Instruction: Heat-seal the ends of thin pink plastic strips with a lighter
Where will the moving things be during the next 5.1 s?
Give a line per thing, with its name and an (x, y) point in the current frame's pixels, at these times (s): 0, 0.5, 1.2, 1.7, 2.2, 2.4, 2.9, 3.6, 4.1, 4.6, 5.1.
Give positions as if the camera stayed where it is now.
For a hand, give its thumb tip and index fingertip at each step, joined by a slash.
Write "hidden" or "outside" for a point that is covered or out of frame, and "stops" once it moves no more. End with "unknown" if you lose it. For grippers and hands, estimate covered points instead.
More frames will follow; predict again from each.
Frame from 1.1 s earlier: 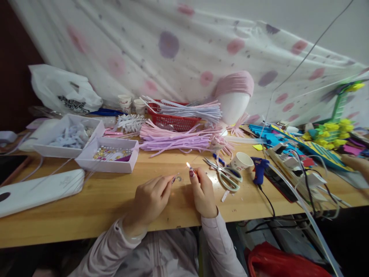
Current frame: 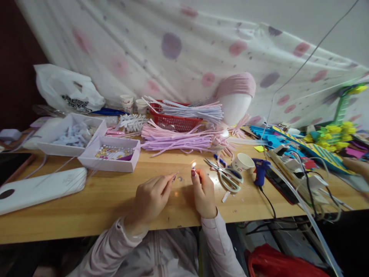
red lighter: (195, 175) (196, 176) (193, 181) (196, 179) (187, 176) (183, 176) (185, 174) (184, 175) (182, 180) (182, 179) (184, 176)
thin pink plastic strip: (182, 168) (183, 167) (175, 179) (175, 180) (171, 173) (170, 169) (172, 173) (173, 174) (171, 176) stops
left hand: (170, 181)/(175, 177) (170, 180)/(174, 178) (172, 181)/(176, 184) (167, 188)/(171, 187) (158, 183)/(161, 184) (158, 181)/(160, 181) (161, 184)/(163, 183) stops
right hand: (194, 172)/(193, 182) (189, 174)/(191, 182) (178, 177)/(176, 179) (181, 174)/(180, 177) (186, 171)/(182, 184) (183, 173)/(181, 185) (186, 172)/(181, 180) (184, 173)/(180, 179) (178, 178)/(175, 183) (179, 176)/(176, 181) (184, 173)/(181, 182)

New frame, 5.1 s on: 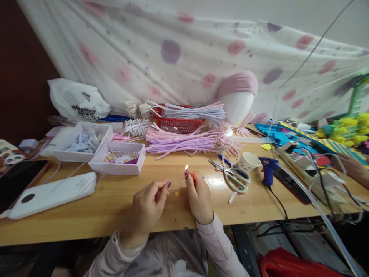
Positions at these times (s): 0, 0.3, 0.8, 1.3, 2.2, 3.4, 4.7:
red lighter: (189, 177) (183, 184) (214, 187) (226, 185) (185, 193) (207, 179) (243, 174)
thin pink plastic strip: (175, 176) (174, 178) (179, 176) (187, 179) (169, 185) (189, 181) (195, 165)
left hand: (167, 186)/(169, 184) (167, 186)/(168, 184) (166, 187)/(169, 184) (160, 199)/(167, 194) (165, 187)/(169, 179) (177, 183)/(183, 158) (160, 161)/(160, 167)
right hand: (188, 174)/(186, 183) (179, 182)/(178, 188) (220, 183)/(207, 192) (234, 180)/(218, 188) (169, 188)/(166, 184) (197, 175)/(196, 184) (228, 168)/(227, 177)

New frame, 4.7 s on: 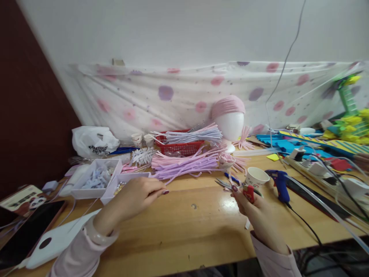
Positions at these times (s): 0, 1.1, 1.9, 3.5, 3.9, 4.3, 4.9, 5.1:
red lighter: (248, 193) (234, 194) hidden (226, 195) (224, 197) (220, 197) (214, 197) (217, 195)
thin pink plastic strip: (199, 189) (196, 200) (198, 196) (200, 197) (199, 197) (198, 198) (189, 198) (189, 193)
left hand: (165, 189)/(166, 195) (171, 210)/(173, 215) (174, 213)/(177, 213) (177, 214)/(179, 214) (177, 215)/(179, 213) (177, 214)/(179, 214) (176, 214)/(178, 213) (175, 211)/(178, 214)
right hand: (232, 188)/(234, 198) (222, 187)/(221, 197) unknown

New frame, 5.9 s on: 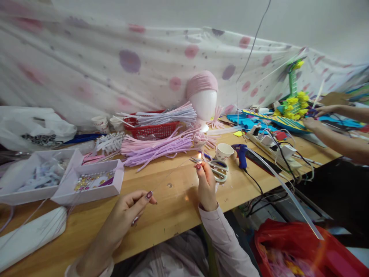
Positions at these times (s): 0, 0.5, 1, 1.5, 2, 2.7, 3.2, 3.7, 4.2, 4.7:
red lighter: (200, 167) (198, 166) (195, 167) (192, 169) (188, 175) (190, 172) (197, 167) (201, 169) (187, 176) (185, 177)
thin pink plastic strip: (172, 178) (172, 179) (172, 179) (172, 178) (172, 178) (172, 179) (172, 179) (171, 178) (167, 180) (128, 169)
left hand: (152, 193)/(153, 204) (155, 194)/(156, 205) (155, 194)/(156, 205) (156, 192)/(157, 204) (156, 191)/(158, 203) (155, 192)/(156, 204) (155, 193)/(156, 205) (153, 192)/(156, 198) (152, 190)/(155, 192) (112, 186)/(117, 184)
right hand: (199, 164)/(195, 169) (197, 166)/(193, 169) (195, 167)/(191, 169) (190, 169)/(188, 173) (184, 174)/(182, 176) (187, 172)/(184, 174) (196, 168)/(192, 172) (198, 168)/(194, 174) (180, 176)/(182, 179) (177, 177)/(179, 180)

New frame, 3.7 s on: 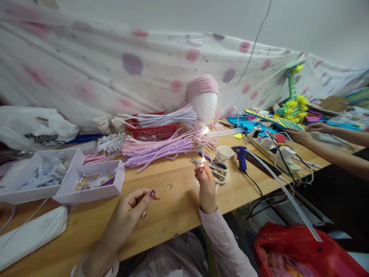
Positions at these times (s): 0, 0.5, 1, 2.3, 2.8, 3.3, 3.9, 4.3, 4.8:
red lighter: (201, 170) (187, 177) (186, 178) (183, 179) (182, 179) (187, 187) (183, 188) (189, 178) (185, 181)
thin pink plastic strip: (172, 178) (168, 181) (130, 169) hidden hidden hidden hidden hidden hidden
thin pink plastic strip: (36, 212) hidden hidden hidden hidden (148, 187) (169, 177) stops
left hand: (154, 192)/(157, 198) (153, 190)/(156, 193) (114, 186)/(118, 184) (25, 205)/(32, 203) (12, 208)/(20, 206) (131, 196)/(138, 195) (161, 181)/(169, 178) (156, 179)/(160, 175) (158, 184)/(162, 178)
right hand: (199, 169)/(195, 175) (181, 177)/(182, 180) (178, 178)/(180, 180) (175, 180)/(179, 180) (175, 180)/(178, 180) (178, 184)/(177, 176) (177, 185)/(170, 173) (183, 175)/(185, 185) (177, 178)/(183, 186)

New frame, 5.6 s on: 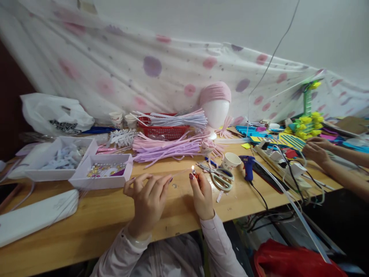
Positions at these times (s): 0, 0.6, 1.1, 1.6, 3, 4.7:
red lighter: (194, 175) (201, 172) (192, 180) (193, 179) (207, 170) (220, 169)
thin pink plastic strip: (181, 174) (185, 172) (183, 174) (183, 174) (188, 174) (193, 174)
right hand: (192, 176)/(189, 179) (200, 172)/(197, 178) (186, 180)/(185, 181) (188, 179)/(187, 179) (205, 171)/(204, 177) (218, 167)/(214, 171)

